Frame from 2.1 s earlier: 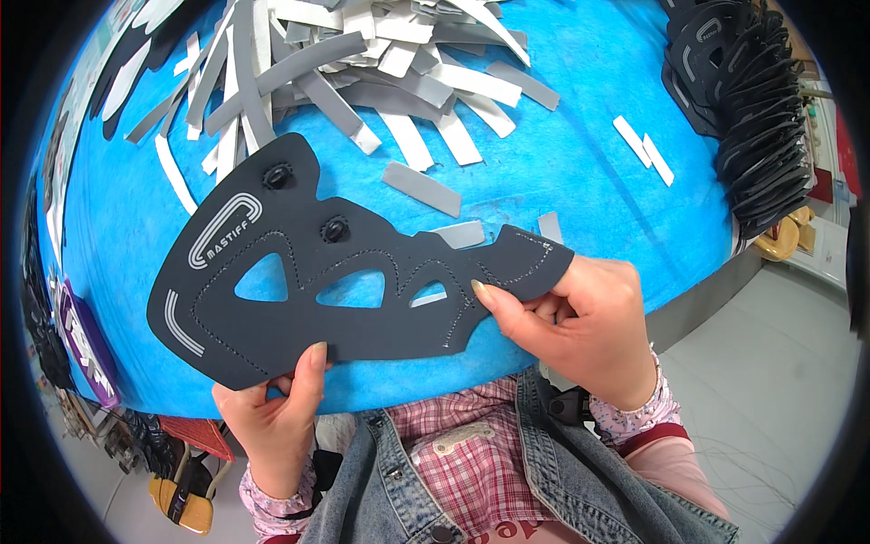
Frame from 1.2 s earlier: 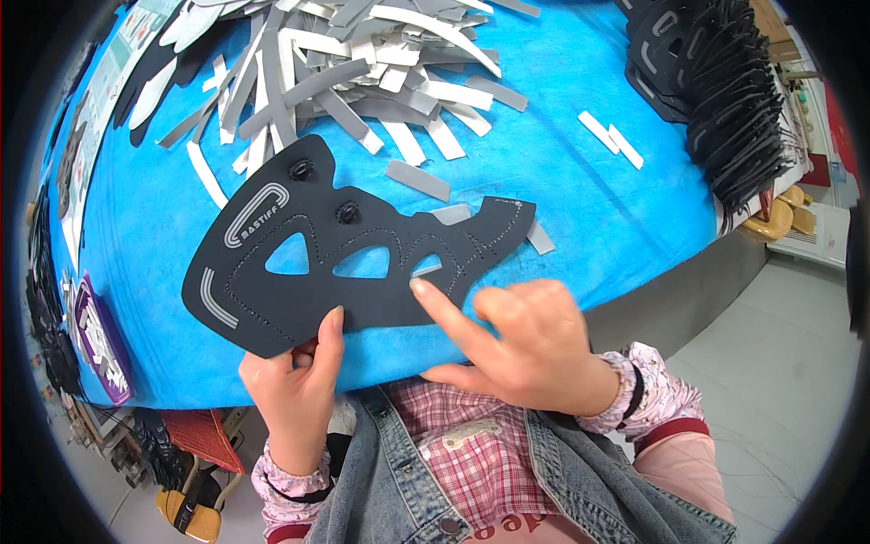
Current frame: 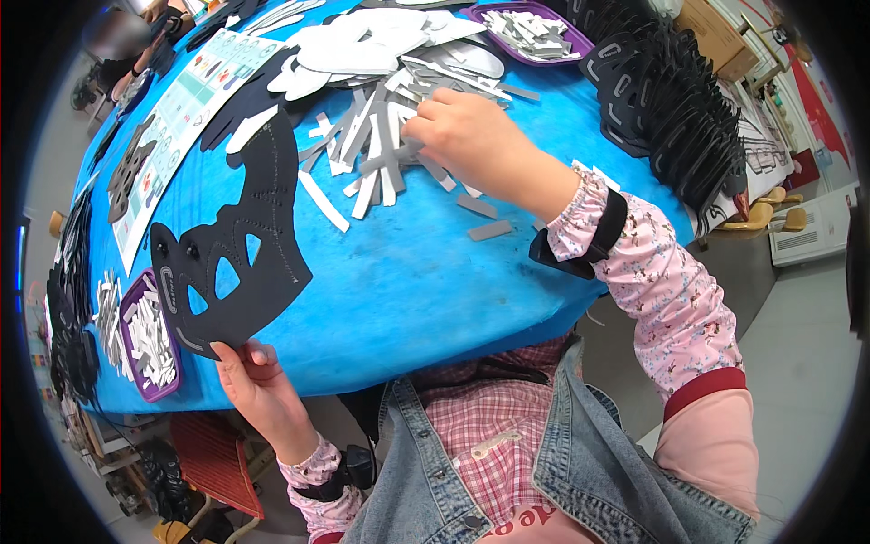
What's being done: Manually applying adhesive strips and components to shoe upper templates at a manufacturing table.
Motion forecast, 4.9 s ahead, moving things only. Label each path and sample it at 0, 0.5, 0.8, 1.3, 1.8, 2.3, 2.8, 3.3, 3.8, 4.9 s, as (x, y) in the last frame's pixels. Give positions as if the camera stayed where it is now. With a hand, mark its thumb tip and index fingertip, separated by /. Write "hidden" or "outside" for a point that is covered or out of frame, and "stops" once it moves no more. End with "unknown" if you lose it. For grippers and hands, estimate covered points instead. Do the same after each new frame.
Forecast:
black shoe upper with cutouts: (245, 252) (254, 251) (255, 250) (246, 257) (163, 236) (312, 172) (203, 194) (220, 207) (342, 225) (402, 203)
long gray and white adhesive strip: (381, 112) (423, 183) (423, 204) (397, 176) (357, 215) (333, 224) (311, 233) (388, 266) (446, 265) hidden
long white and gray adhesive strip: hidden (406, 235) (399, 237) (428, 199) (432, 246) (372, 246) (418, 187) (427, 182) stops
left hand: (211, 350)/(227, 336) (217, 348)/(231, 327) (216, 346)/(229, 327) (211, 353)/(223, 334) (241, 305)/(237, 276) (283, 271)/(298, 239) (245, 283)/(240, 256) (233, 309)/(239, 278) (294, 313)/(310, 275) (305, 295)/(322, 269)
right hand: (428, 149)/(424, 139) (459, 269)/(457, 261) (452, 227)/(438, 220) (410, 178)/(397, 160) (391, 209)/(377, 198) (382, 198)/(372, 188) (418, 141)/(404, 127) (449, 243)/(445, 244) (475, 273)/(466, 259) (425, 275)/(416, 267)

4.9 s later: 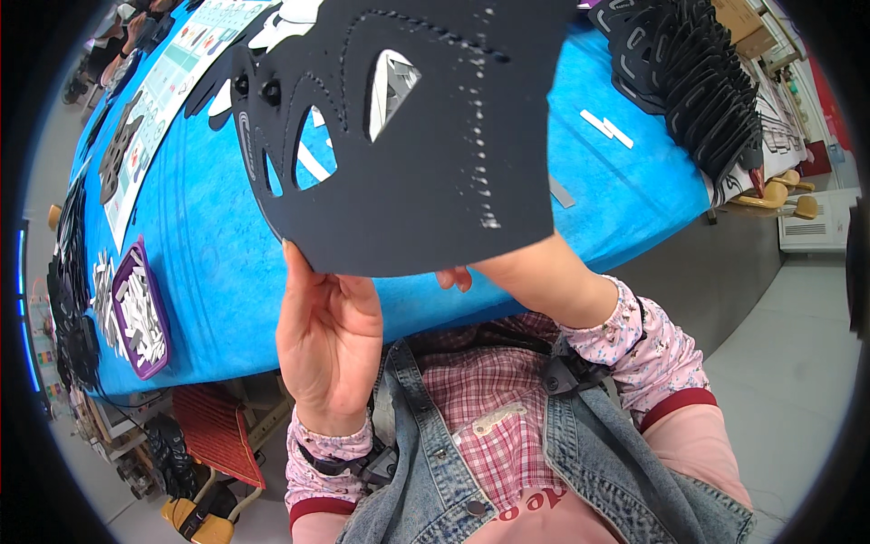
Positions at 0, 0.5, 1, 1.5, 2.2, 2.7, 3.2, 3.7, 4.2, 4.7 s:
black shoe upper with cutouts: (387, 150) (391, 148) (407, 148) (417, 154) (288, 191) (448, 251) (458, 254) (469, 251) stops
left hand: (280, 258)/(296, 228) (275, 260)/(287, 235) (285, 257)/(299, 232) (291, 258)/(310, 231) (230, 310)/(245, 277) (364, 324)/(356, 293) (364, 326)/(360, 287) (382, 335)/(372, 297) stops
right hand: (409, 232)/(402, 222) (406, 273)/(419, 239) (429, 257)/(396, 214) (418, 230)/(419, 214) (507, 215)/(507, 195) (533, 243)/(537, 250) (536, 250)/(558, 253) (543, 237)/(560, 242) (542, 243)/(564, 247) (541, 244)/(564, 249)

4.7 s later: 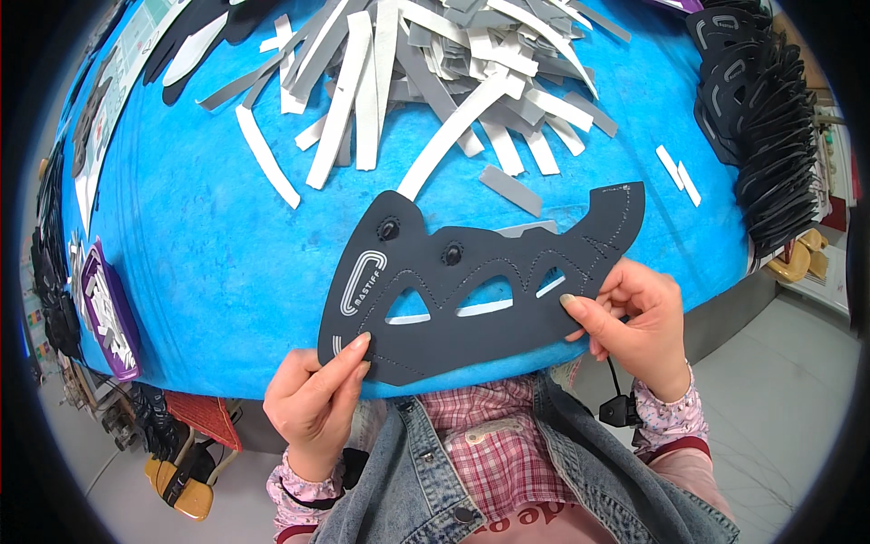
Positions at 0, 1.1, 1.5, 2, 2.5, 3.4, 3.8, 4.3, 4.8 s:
black shoe upper with cutouts: (476, 295) (474, 294) (473, 295) (471, 294) (472, 294) (465, 294) (462, 292) (480, 283) (460, 288)
left hand: (362, 363)/(356, 336) (355, 361)/(352, 332) (356, 361)/(351, 331) (355, 358)/(350, 326) (347, 359)/(347, 328) (349, 358)/(343, 327) (352, 371)/(308, 330) (436, 345)/(413, 333) (385, 371)/(370, 359)
right hand: (567, 303)/(591, 312) (564, 307)/(590, 313) (563, 308)/(590, 314) (561, 310)/(590, 314) (561, 309)/(591, 315) (555, 305)/(592, 313) (419, 397)/(397, 357) (455, 373)/(463, 295) (422, 393)/(410, 358)

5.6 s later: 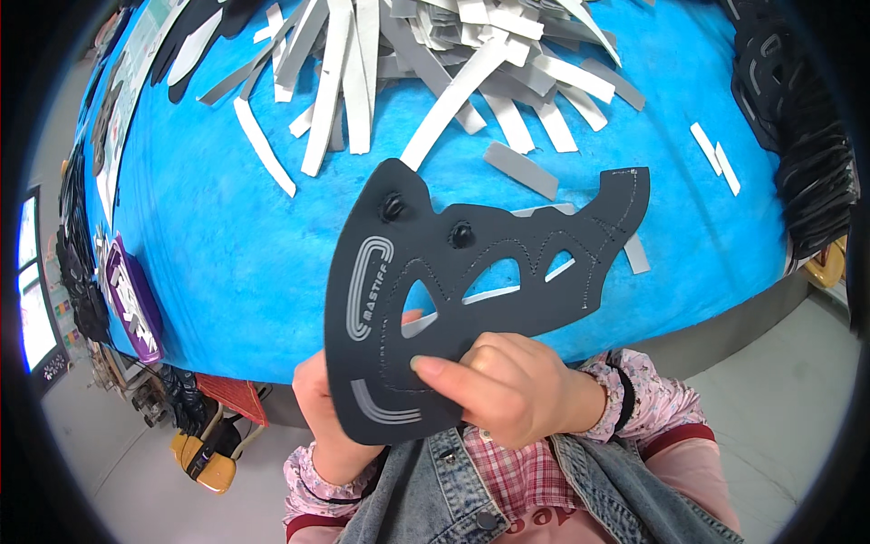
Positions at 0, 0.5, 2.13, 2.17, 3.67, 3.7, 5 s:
black shoe upper with cutouts: (473, 286) (469, 288) (467, 289) (467, 289) (471, 253) (471, 253) (352, 218)
long gray and white adhesive strip: (489, 295) (484, 306) (481, 306) (481, 306) (472, 269) (472, 269) (358, 251)
left hand: (417, 360)/(398, 321) (403, 368)/(386, 324) (367, 369)/(339, 325) (367, 369)/(340, 326) (434, 363)/(412, 302) (433, 361)/(414, 298) (261, 320)/(124, 301)
right hand: (446, 388)/(417, 349) (442, 403)/(402, 381) (439, 390)/(387, 365) (439, 390)/(387, 364) (491, 344)/(495, 283) (492, 344)/(497, 281) (592, 322)/(539, 233)

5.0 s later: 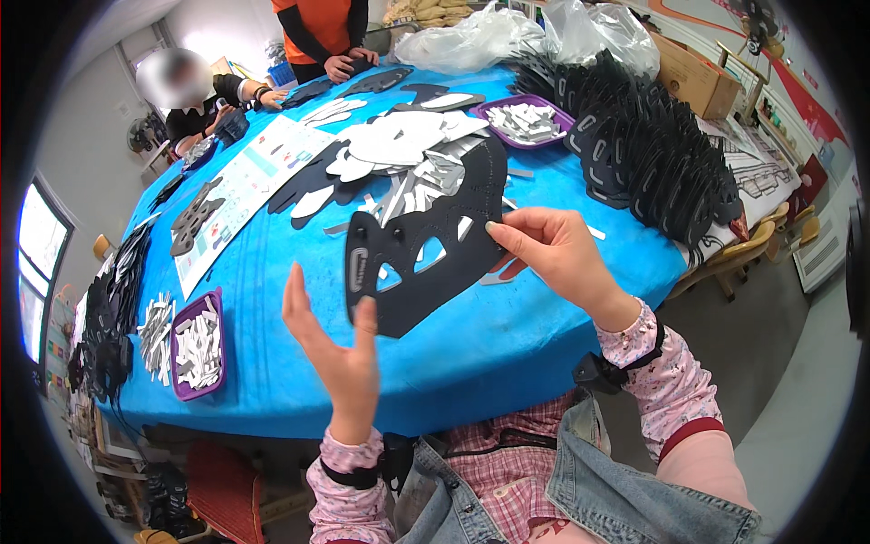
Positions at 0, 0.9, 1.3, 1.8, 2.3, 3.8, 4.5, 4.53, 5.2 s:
black shoe upper with cutouts: (428, 253) (378, 332) (424, 328) (445, 347) (455, 289) (451, 325) stops
long gray and white adhesive strip: (430, 264) (364, 346) (422, 336) (435, 339) (437, 349) hidden hidden hidden hidden
oval white and black fabric pad: (415, 136) (389, 153) (377, 126) (414, 299) (442, 315) (439, 338) stops
left hand: (375, 303)/(306, 262) (378, 348)/(371, 318) (437, 337)/(469, 325) (383, 317)/(378, 281) (427, 337)/(425, 311) (409, 396)/(373, 338) (420, 391)/(377, 344) stops
right hand: (493, 234)/(481, 236) (415, 167)/(412, 137) (400, 136)/(404, 133) (480, 305)/(452, 291) (517, 282)/(508, 285) (508, 358)/(490, 316) (506, 356)/(490, 313) (505, 357)/(489, 314) (509, 370)/(494, 320)

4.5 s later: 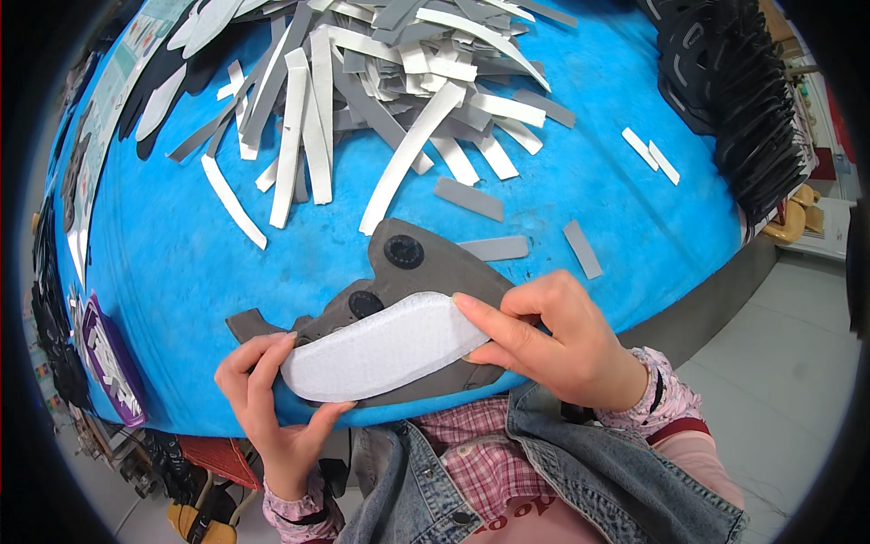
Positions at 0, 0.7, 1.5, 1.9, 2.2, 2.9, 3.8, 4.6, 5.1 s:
left hand: (359, 397)/(285, 339) (356, 402)/(285, 342) (344, 393)/(309, 357) (338, 390)/(300, 355) (329, 394)/(289, 360) (320, 390)/(280, 356) (318, 389)/(280, 354) (345, 391)/(320, 362) (343, 389)/(312, 354)

